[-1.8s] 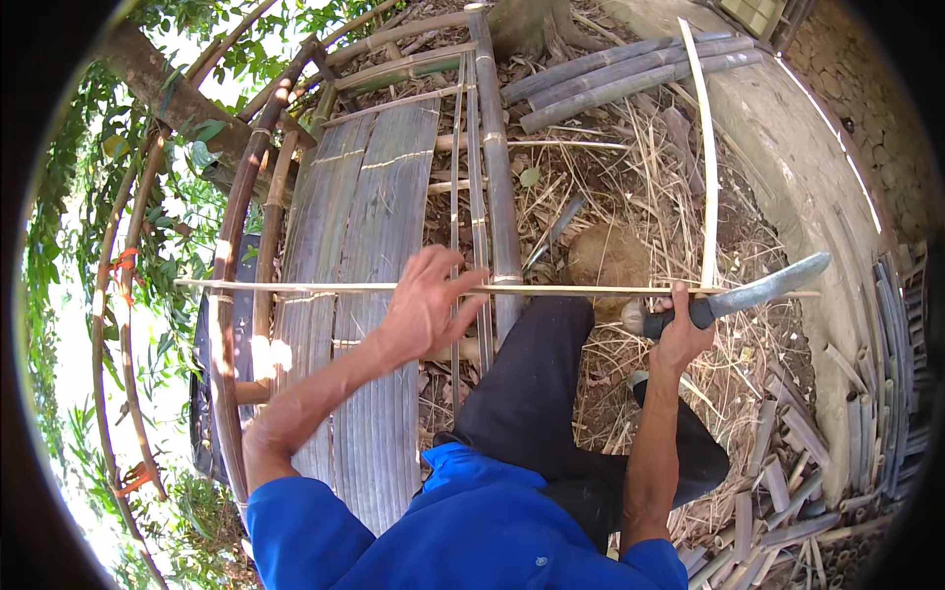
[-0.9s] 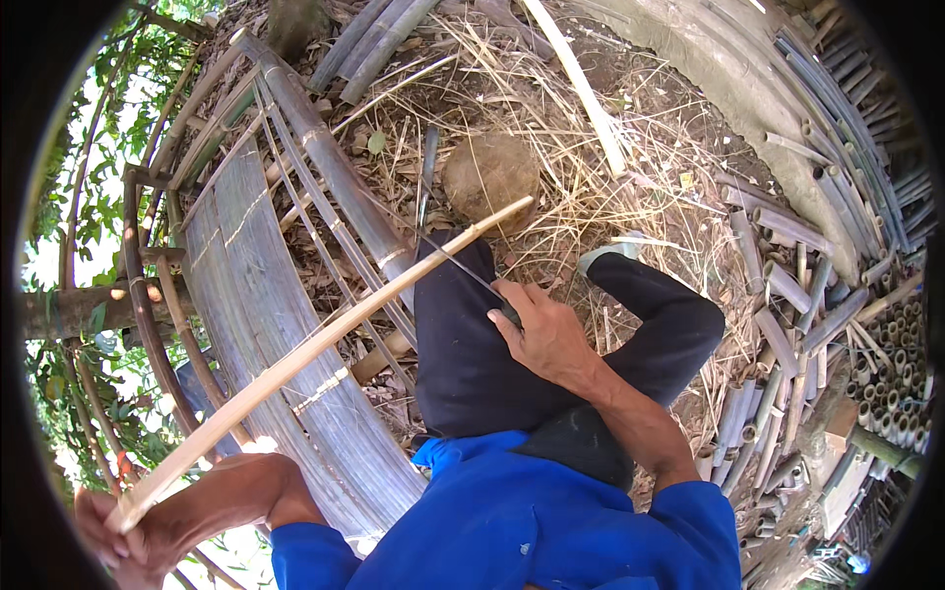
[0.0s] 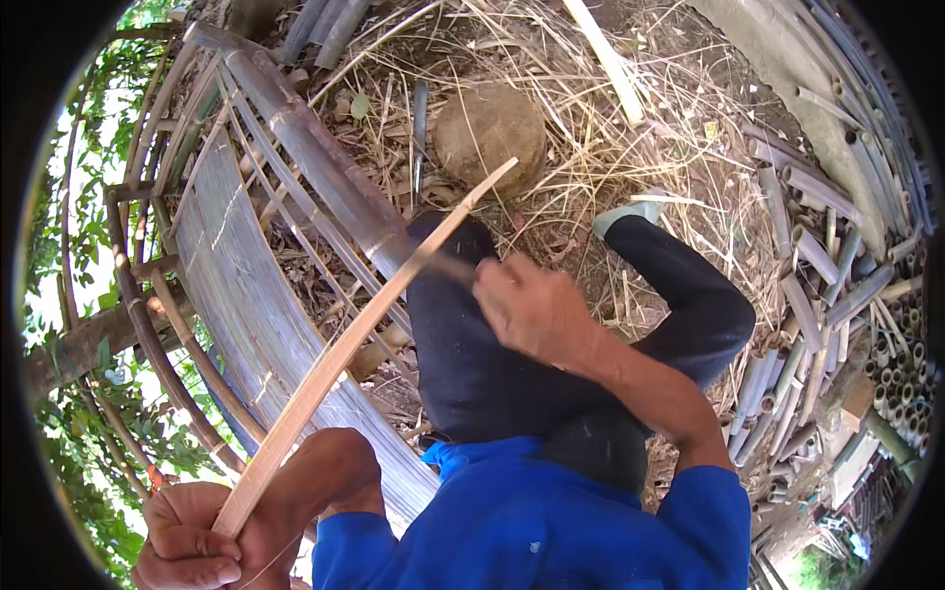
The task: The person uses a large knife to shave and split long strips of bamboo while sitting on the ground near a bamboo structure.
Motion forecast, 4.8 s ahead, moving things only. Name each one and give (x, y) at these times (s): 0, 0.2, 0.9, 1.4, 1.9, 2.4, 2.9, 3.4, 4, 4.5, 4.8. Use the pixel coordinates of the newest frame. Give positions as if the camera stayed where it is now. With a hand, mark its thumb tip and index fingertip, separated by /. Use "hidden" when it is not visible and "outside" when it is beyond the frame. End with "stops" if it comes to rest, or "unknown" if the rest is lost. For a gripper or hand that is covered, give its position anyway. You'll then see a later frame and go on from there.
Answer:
large knife with dark handle: (450, 267) (523, 211) (297, 322) (335, 327) (485, 223) (430, 267) (490, 177) (511, 182) (339, 342) (480, 228) (487, 221)
long thin bamboo strip: (351, 339) (351, 331) (302, 398) (314, 380) (337, 313) (354, 296) (363, 281) (327, 315) (344, 367) (360, 328) (360, 318)
right hand: (488, 291)/(495, 271) (545, 243)/(549, 221) (446, 375)/(464, 356) (454, 356)/(466, 349) (499, 246)/(510, 239) (469, 286)/(478, 272) (520, 219)/(527, 211) (529, 232)/(544, 223) (460, 348)/(474, 335) (495, 258)/(507, 253) (496, 254)/(504, 245)

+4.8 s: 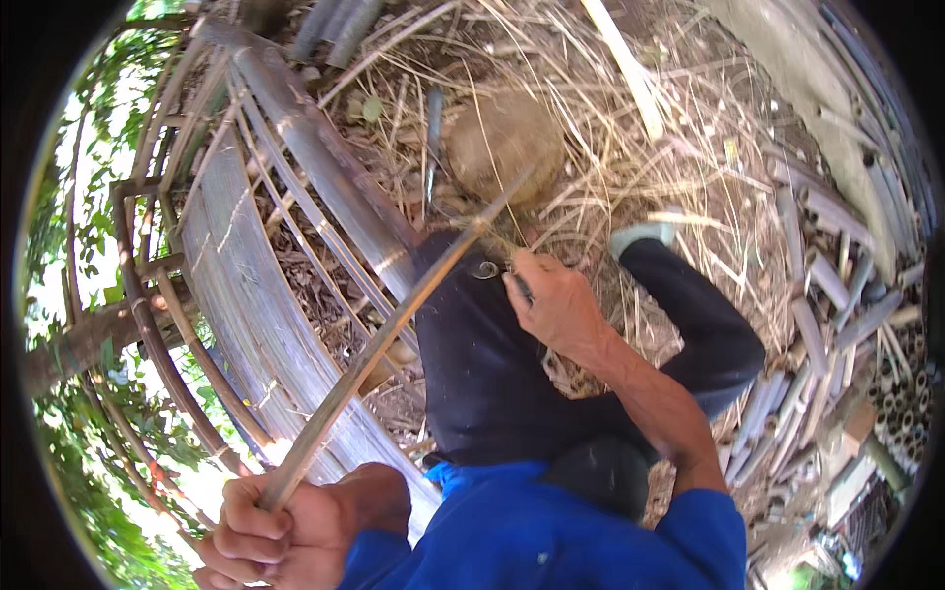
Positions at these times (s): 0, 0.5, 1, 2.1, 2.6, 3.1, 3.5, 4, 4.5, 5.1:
large knife with dark handle: (502, 248) (589, 232) (325, 409) (411, 276) (599, 230) (336, 444) (574, 269) (529, 214) (560, 175) (692, 40)
long thin bamboo strip: (369, 357) (366, 344) (352, 400) (366, 341) (346, 342) (378, 400) (338, 401) (397, 337) (275, 130) (189, 14)
left hand: outside/(252, 588) outside/(193, 581) outside outside/(205, 579) outside/(179, 566) outside outside/(238, 587) outside (369, 163)/(378, 138) (210, 153)/(218, 84)
right hand: (510, 282)/(518, 274) (583, 252)/(596, 241) (459, 418)/(457, 398) (505, 296)/(514, 286) (592, 250)/(597, 240) (471, 422)/(477, 406) (568, 285)/(577, 274) (540, 233)/(548, 227) (578, 217)/(590, 210) (691, 149)/(690, 172)

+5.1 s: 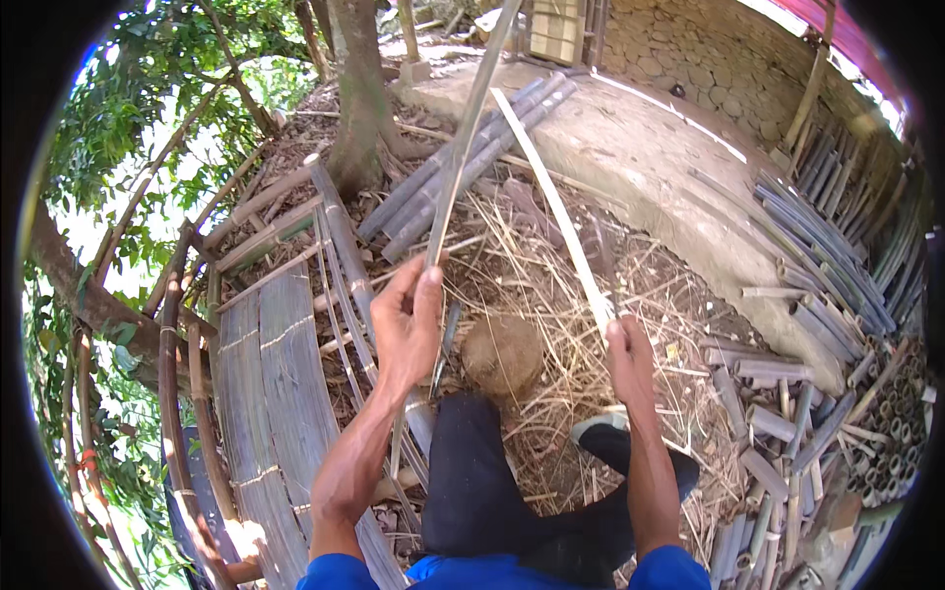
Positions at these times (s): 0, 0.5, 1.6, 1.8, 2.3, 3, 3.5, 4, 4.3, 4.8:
large knife with dark handle: (607, 273) (511, 314) (493, 416) (534, 359) (499, 423) (558, 337) (493, 451) (622, 315) (566, 387) (536, 375)
long thin bamboo strip: (443, 214) (535, 283) (529, 344) (527, 351) (510, 351) (511, 394) (500, 401) (553, 427) (537, 397) (511, 392)
left hand: (434, 274)/(434, 249) (496, 380)/(501, 364) (493, 437)/(502, 422) (490, 454)/(499, 436) (481, 437)/(494, 424) (483, 465)/(490, 445) (481, 469)/(490, 438) (449, 538)/(463, 512) (498, 460)/(499, 438) (488, 437)/(491, 430)
right hand: (604, 326)/(608, 342) (525, 379)/(565, 378) (512, 436)/(547, 423) (551, 385)/(581, 376) (523, 430)/(558, 419) (578, 373)/(592, 388) (521, 462)/(544, 453) (612, 338)/(610, 353) (538, 383)/(544, 390) (542, 404)/(563, 403)

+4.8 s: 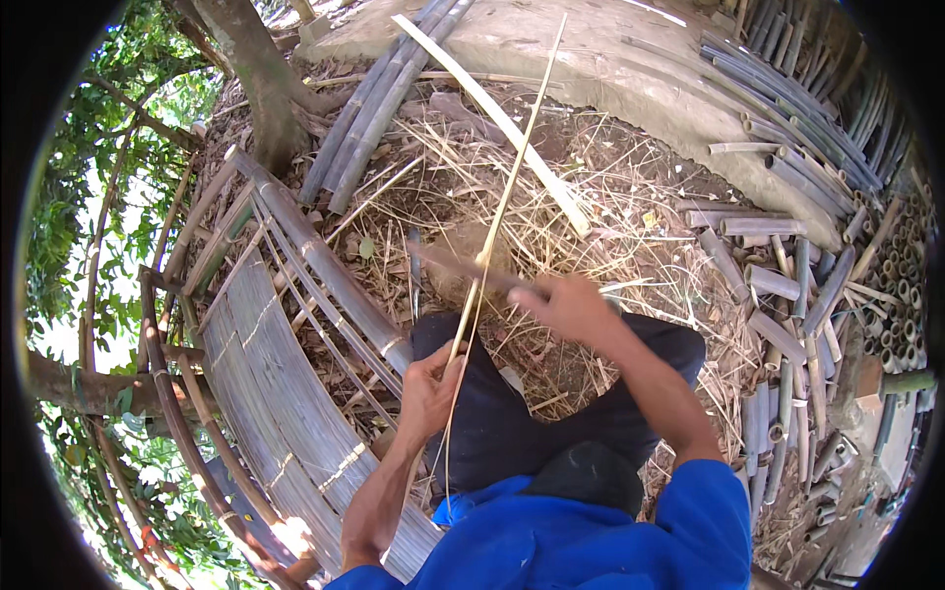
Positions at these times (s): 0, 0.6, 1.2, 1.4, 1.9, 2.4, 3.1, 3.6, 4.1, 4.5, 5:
large knife with dark handle: (495, 277) (520, 235) (509, 273) (481, 342) (498, 314) (596, 213) (493, 291) (504, 277) (612, 174) (512, 277) (501, 295)
long thin bamboo strip: (472, 302) (477, 302) (481, 309) (481, 310) (482, 318) (501, 330) (475, 302) (479, 317) (524, 351) (482, 320) (469, 316)
left hand: (461, 356)/(464, 348) (434, 427)/(437, 420) (466, 378)/(467, 367) (475, 369)/(477, 360) (467, 400)/(471, 389) (437, 478)/(436, 463) (466, 378)/(470, 354) (464, 397)/(469, 378) (451, 504)/(464, 492) (460, 380)/(476, 375) (453, 366)/(469, 358)
right hand: (507, 306)/(535, 299) (541, 257)/(560, 266) (533, 296)/(549, 298) (507, 347)/(524, 335) (527, 316)/(546, 316) (598, 222)/(611, 242) (500, 327)/(528, 318) (514, 310)/(541, 305) (617, 193)/(637, 217) (530, 297)/(554, 304) (510, 328)/(537, 319)

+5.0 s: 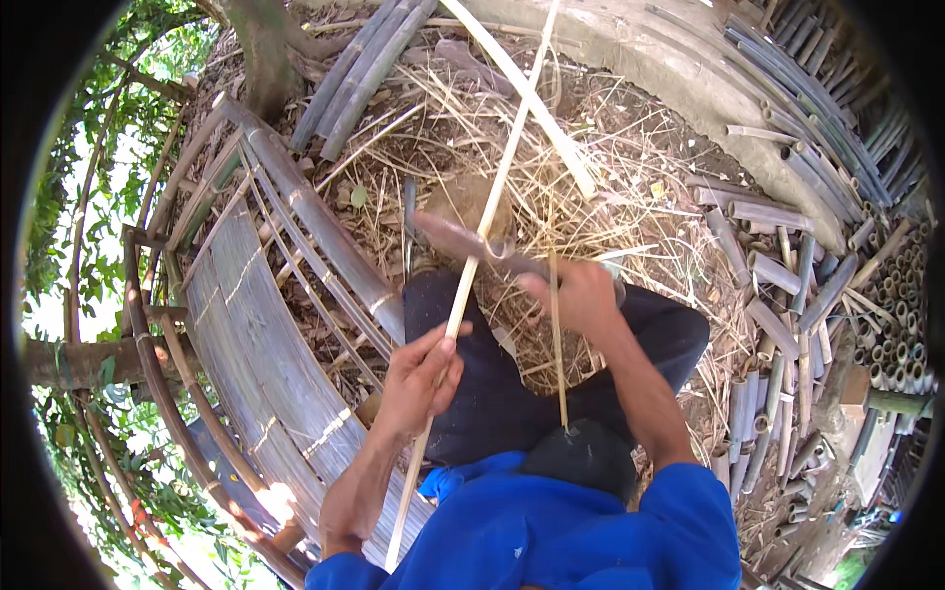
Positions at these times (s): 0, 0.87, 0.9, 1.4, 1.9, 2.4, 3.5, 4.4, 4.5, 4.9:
large knife with dark handle: (502, 258) (499, 278) (496, 292) (652, 130) (515, 243) (584, 179) (489, 241) (466, 273) (442, 274) (435, 290)
long thin bamboo strip: (467, 280) (481, 299) (478, 302) (530, 323) (478, 270) (482, 291) (364, 325) (374, 316) (385, 315) (399, 305)
left hand: (447, 336)/(464, 327) (447, 399)/(462, 393) (446, 402)/(460, 396) (433, 478)/(444, 473) (460, 343)/(468, 333) (447, 383)/(453, 376) (239, 390)/(273, 348) (243, 456)/(291, 399) (247, 463)/(298, 405) (257, 443)/(314, 406)
right hand: (510, 295)/(539, 286) (528, 273)/(550, 272) (529, 282)/(550, 277) (658, 155)/(667, 180) (526, 289)/(548, 280) (574, 222)/(596, 237) (476, 277)/(476, 285) (509, 320)/(514, 281) (494, 326)/(504, 289) (479, 320)/(493, 301)

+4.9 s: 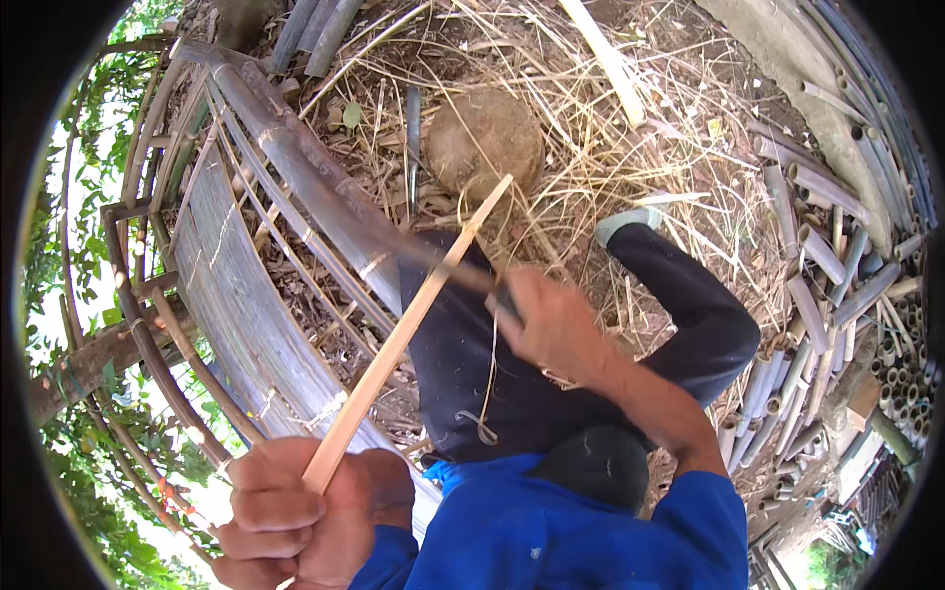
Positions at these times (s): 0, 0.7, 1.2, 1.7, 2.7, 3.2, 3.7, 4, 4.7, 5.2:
large knife with dark handle: (443, 265) (524, 216) (450, 233) (490, 218) (475, 224) (479, 225) (528, 213) (406, 268) (554, 211) (515, 224)
long thin bamboo strip: (378, 369) (396, 330) (410, 327) (412, 318) (407, 313) (403, 320) (377, 307) (380, 316) (389, 310) (402, 328)
left hand: outside/(293, 559) outside/(275, 566) outside/(300, 580) outside/(272, 588) outside/(249, 568) (214, 584)/(226, 550) (188, 563)/(220, 534) (205, 577)/(237, 537) (198, 571)/(214, 536) (256, 589)/(264, 572)
right hand: (500, 307)/(520, 283) (547, 247)/(559, 233) (503, 288)/(518, 264) (529, 251)/(542, 237) (511, 274)/(523, 250) (533, 247)/(543, 232) (537, 247)/(548, 233) (479, 295)/(490, 280) (549, 243)/(553, 232) (522, 255)/(537, 246)

